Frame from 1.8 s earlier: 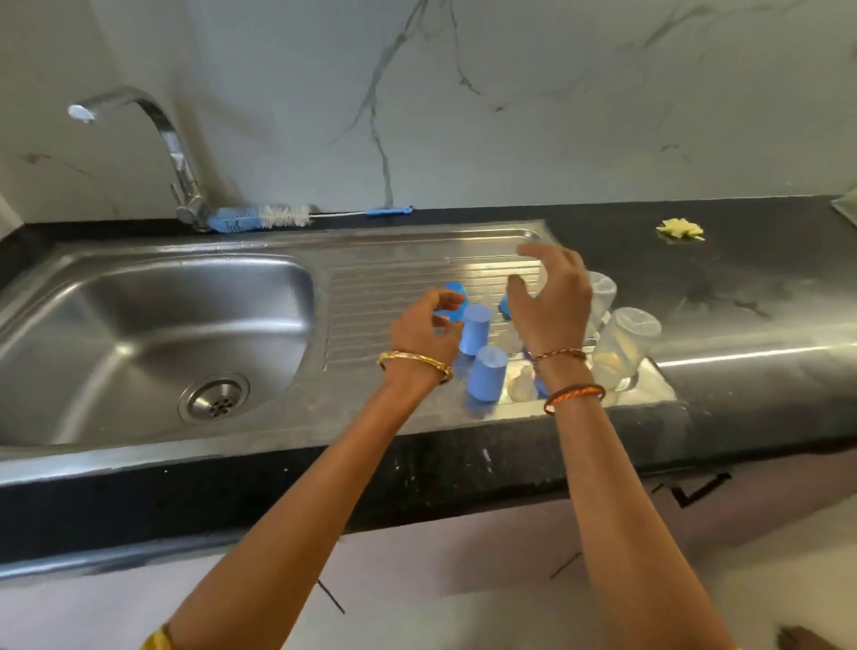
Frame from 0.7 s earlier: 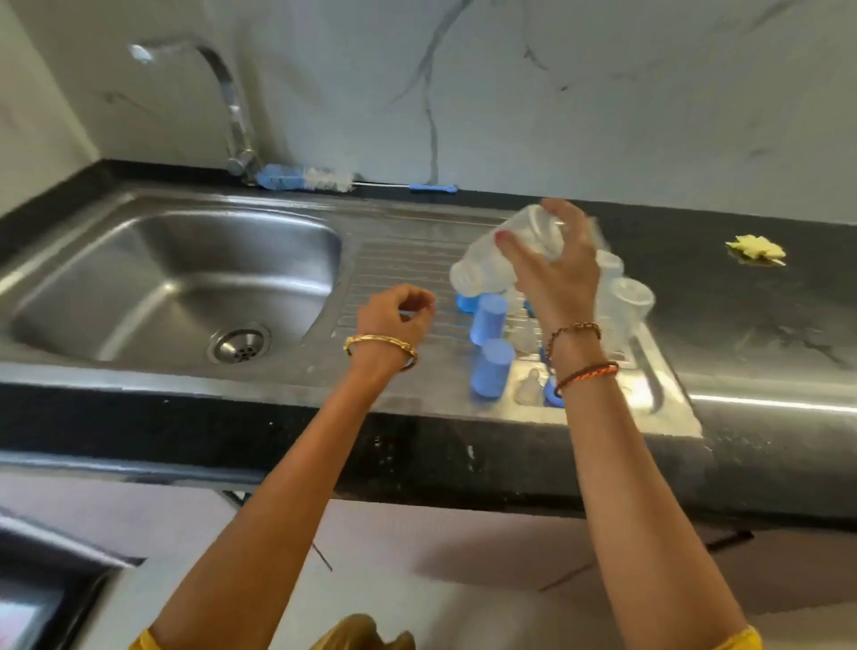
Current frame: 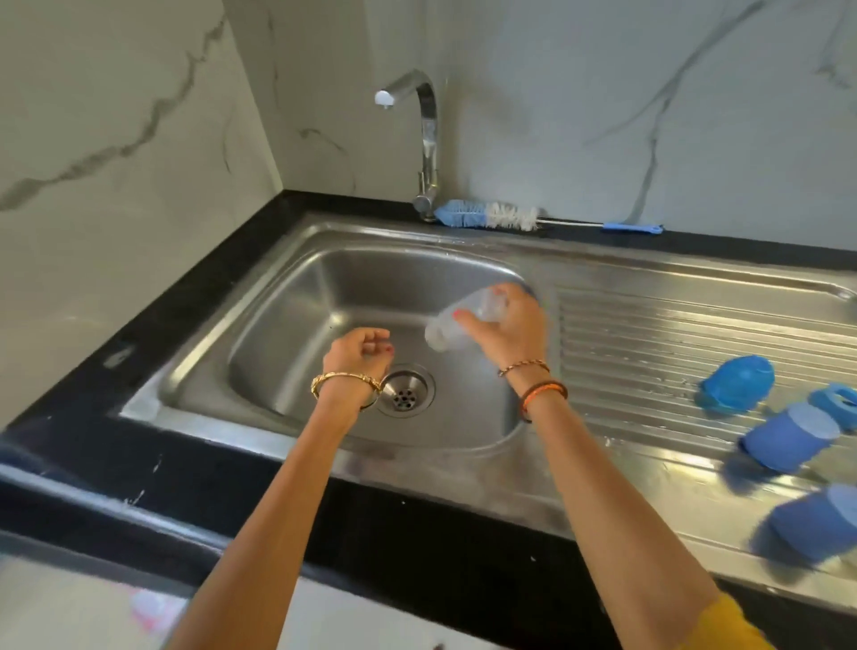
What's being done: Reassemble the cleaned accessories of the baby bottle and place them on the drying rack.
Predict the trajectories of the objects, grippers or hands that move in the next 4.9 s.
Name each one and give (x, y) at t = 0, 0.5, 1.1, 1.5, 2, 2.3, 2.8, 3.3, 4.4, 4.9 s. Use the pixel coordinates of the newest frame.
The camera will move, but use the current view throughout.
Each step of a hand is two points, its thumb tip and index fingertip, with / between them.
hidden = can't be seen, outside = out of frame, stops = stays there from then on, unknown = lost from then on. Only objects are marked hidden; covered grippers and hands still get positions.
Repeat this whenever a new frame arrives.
clear plastic baby bottle: (465, 319) (460, 299) (492, 327) (612, 374) (724, 438) (666, 434) (699, 431) (682, 434) (613, 421) (635, 436)
periwinkle blue screw ring: outside outside outside outside outside outside outside outside (695, 354) (761, 399)
periwinkle blue bottle cap: (817, 521) (817, 521) (817, 521) (817, 521) (820, 524) (802, 496) (787, 508) stops
left hand: (387, 350)/(390, 335) (411, 340)/(409, 329) (507, 329)/(478, 310) (620, 390)/(573, 329) (720, 448)/(658, 379) (678, 436)/(611, 377) (712, 435)/(647, 377) (704, 439)/(636, 384) (644, 442)/(591, 383) (675, 463)/(595, 368)
right hand: (457, 314)/(484, 289) (481, 287)/(488, 299) (515, 324)/(490, 339) (689, 406)/(664, 375) (793, 487)/(842, 457) (773, 466)/(813, 445) (800, 463)/(851, 447) outside (673, 344)/(685, 328) (754, 384)/(740, 368)

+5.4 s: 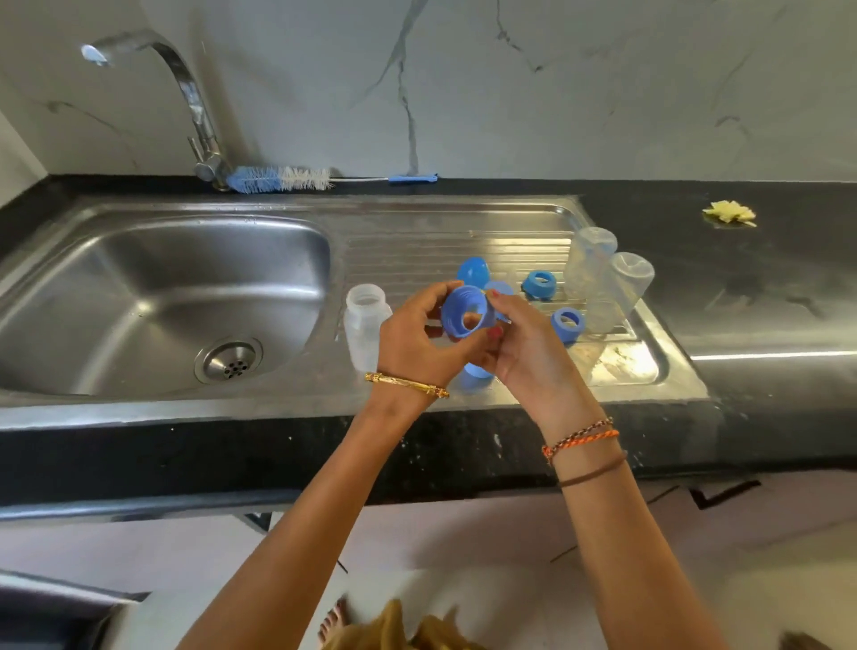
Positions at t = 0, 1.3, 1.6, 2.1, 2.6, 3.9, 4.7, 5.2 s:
periwinkle blue screw ring: (467, 312) (283, 245) (235, 241) (207, 246) (205, 234) (216, 247) (239, 240) (239, 251)
clear silicone nipple: hidden (352, 200) (222, 189) (206, 245) (202, 237) (212, 247) (235, 239) hidden
left hand: (488, 320)/(459, 277) (314, 259)/(284, 210) (266, 257)/(243, 213) (185, 222)/(210, 214) (192, 225)/(203, 206) (212, 249)/(213, 207) (223, 230)/(227, 205) (227, 237)/(229, 213)
right hand: (478, 293)/(463, 302) (350, 181)/(347, 182) (231, 156)/(214, 152) (208, 231)/(206, 226) (204, 220)/(225, 216) (214, 242)/(216, 238) (228, 249)/(235, 244) (228, 252)/(238, 243)

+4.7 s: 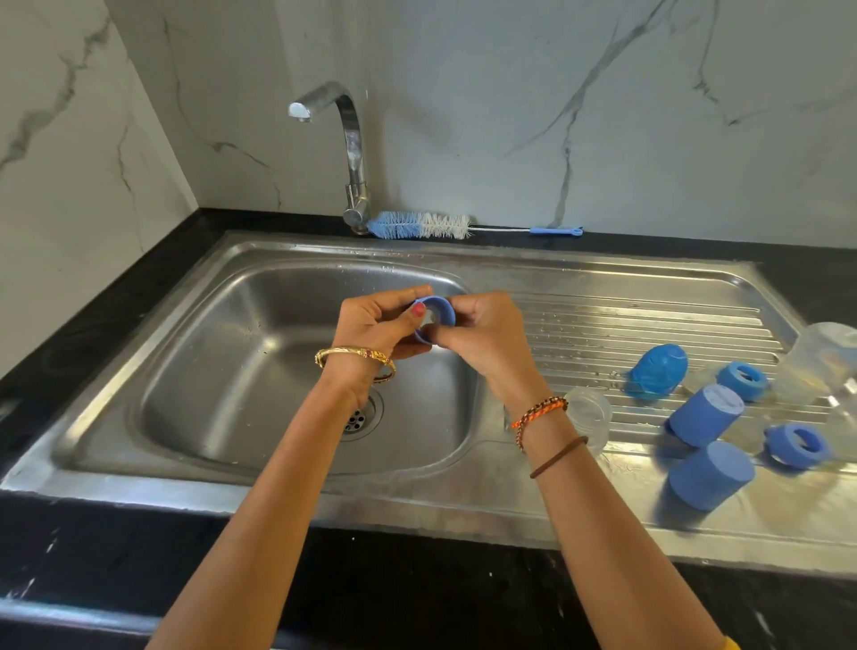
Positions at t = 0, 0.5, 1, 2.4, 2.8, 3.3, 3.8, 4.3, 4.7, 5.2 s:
clear plastic baby bottle: (584, 422) (584, 422) (584, 422) (584, 422) (584, 422) (584, 422) (584, 422) (571, 445) (570, 440) (566, 412)
periwinkle blue screw ring: (433, 319) (432, 331) (445, 333) (455, 349) (471, 343) (527, 335) (646, 347) (588, 404) (586, 396) (582, 359)
clear silicone nipple: (431, 319) hidden hidden (452, 346) (467, 345) (533, 338) (688, 341) (596, 385) (588, 374) (593, 333)
left hand: (423, 309)/(423, 278) (426, 318)/(427, 289) (433, 318)/(439, 292) (445, 328)/(453, 303) (464, 322)/(471, 296) (502, 308)/(526, 296) (579, 417)/(530, 345) (590, 461)/(557, 409) (594, 458)/(554, 405) (589, 420)/(556, 370)
right hand: (418, 327)/(422, 320) (417, 330)/(426, 320) (436, 318)/(429, 317) (442, 345)/(456, 335) (466, 346)/(465, 333) (546, 330)/(540, 320) (638, 334)/(652, 316) (568, 422)/(572, 372) (547, 404)/(593, 390) (553, 379)/(576, 329)

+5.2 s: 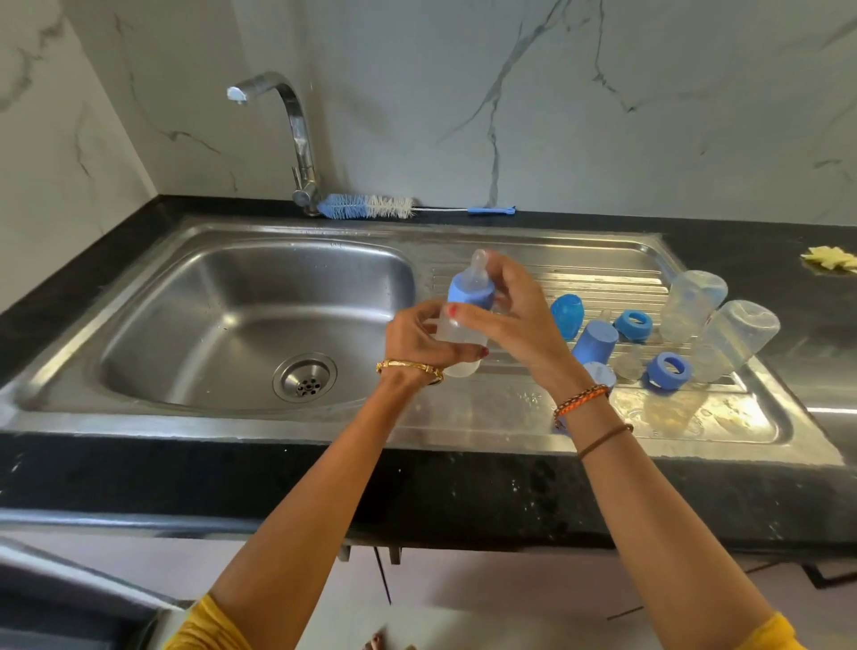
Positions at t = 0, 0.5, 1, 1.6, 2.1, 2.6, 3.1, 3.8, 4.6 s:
clear plastic baby bottle: (462, 338) (425, 310) (390, 303) (410, 293) (426, 298) (398, 306) (406, 312) (412, 318) (470, 340)
periwinkle blue screw ring: (470, 291) (425, 259) (399, 258) (415, 248) (429, 241) (409, 266) (416, 259) (425, 271) (485, 299)
clear silicone nipple: (477, 268) (426, 233) (406, 233) (421, 226) (434, 214) (417, 247) (421, 238) (432, 246) (493, 273)
periwinkle blue bottle cap: (599, 381) (599, 381) (599, 381) (599, 381) (599, 381) (599, 381) (599, 381) (599, 381) (576, 383)
left hand: (485, 347)/(461, 310) (453, 315)/(424, 283) (417, 310)/(398, 273) (432, 311)/(420, 274) (435, 318)/(436, 285) (427, 321)/(403, 297) (428, 322)/(415, 307) (428, 333)/(424, 314) (501, 350)/(472, 316)
right hand: (447, 307)/(466, 267) (417, 273)/(426, 231) (374, 266)/(402, 223) (391, 268)/(379, 220) (399, 265)/(400, 240) (375, 272)/(386, 260) (385, 272)/(392, 253) (408, 274)/(401, 253) (562, 338)/(584, 324)

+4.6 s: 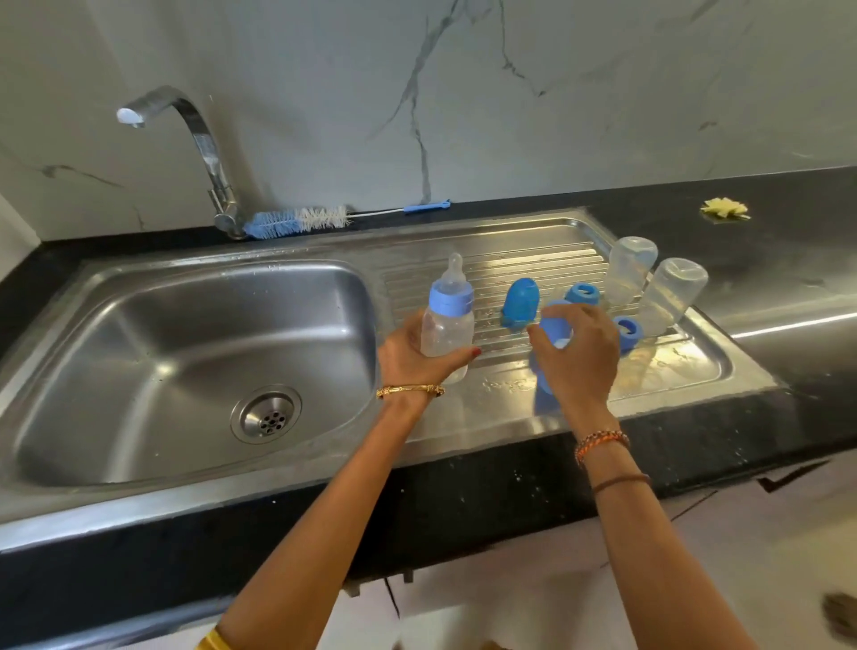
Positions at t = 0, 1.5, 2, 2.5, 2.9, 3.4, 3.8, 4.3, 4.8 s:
clear plastic baby bottle: (446, 342) (443, 333) (437, 338) (407, 301) (410, 234) (418, 232) stops
periwinkle blue screw ring: (451, 298) (453, 294) (437, 294) (405, 259) (408, 204) (417, 212) (424, 213) (425, 205) (425, 205)
periwinkle blue bottle cap: (552, 362) (470, 250) (441, 254) (402, 219) (405, 168) (416, 186) (424, 186) stops
left hand: (478, 345)/(441, 317) (475, 332)/(430, 301) (463, 336)/(433, 312) (428, 310)/(405, 274) (426, 245)/(389, 200) (422, 243)/(405, 213) (428, 241)/(409, 216) (419, 237)/(404, 225) (444, 287)/(452, 275)
right hand: (531, 323)/(548, 305) (441, 273)/(457, 215) (427, 293)/(422, 217) (395, 285)/(402, 256) (401, 223)/(413, 191) (411, 228)/(424, 204) (415, 227)/(435, 203) (435, 213)/(445, 206) (478, 205)/(478, 231)

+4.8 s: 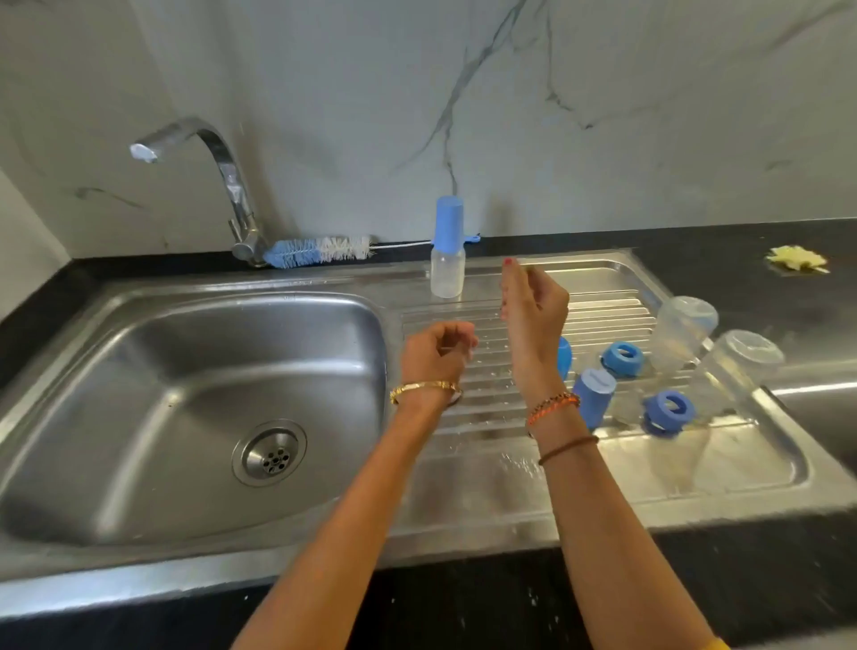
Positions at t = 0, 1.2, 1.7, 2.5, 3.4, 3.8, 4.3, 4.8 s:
clear plastic baby bottle: (732, 373) (729, 367) (624, 303) (467, 359) (467, 437) (477, 443) stops
periwinkle blue screw ring: (668, 411) (668, 411) (668, 411) (668, 411) (668, 411) (668, 411) (661, 410) (687, 418)
left hand: (461, 347)/(471, 334) (729, 408)/(691, 367) (531, 389)/(521, 360) (446, 347)/(448, 359) (497, 452)/(448, 393) (544, 431)/(445, 363) (625, 444)/(588, 403) (619, 444)/(585, 408)
right hand: (504, 262)/(502, 293) (700, 354)/(742, 320) (625, 269)/(645, 256) (478, 350)/(503, 340) (508, 458)/(482, 420) (614, 382)/(599, 361) (653, 414)/(652, 398) (689, 409)/(688, 389)

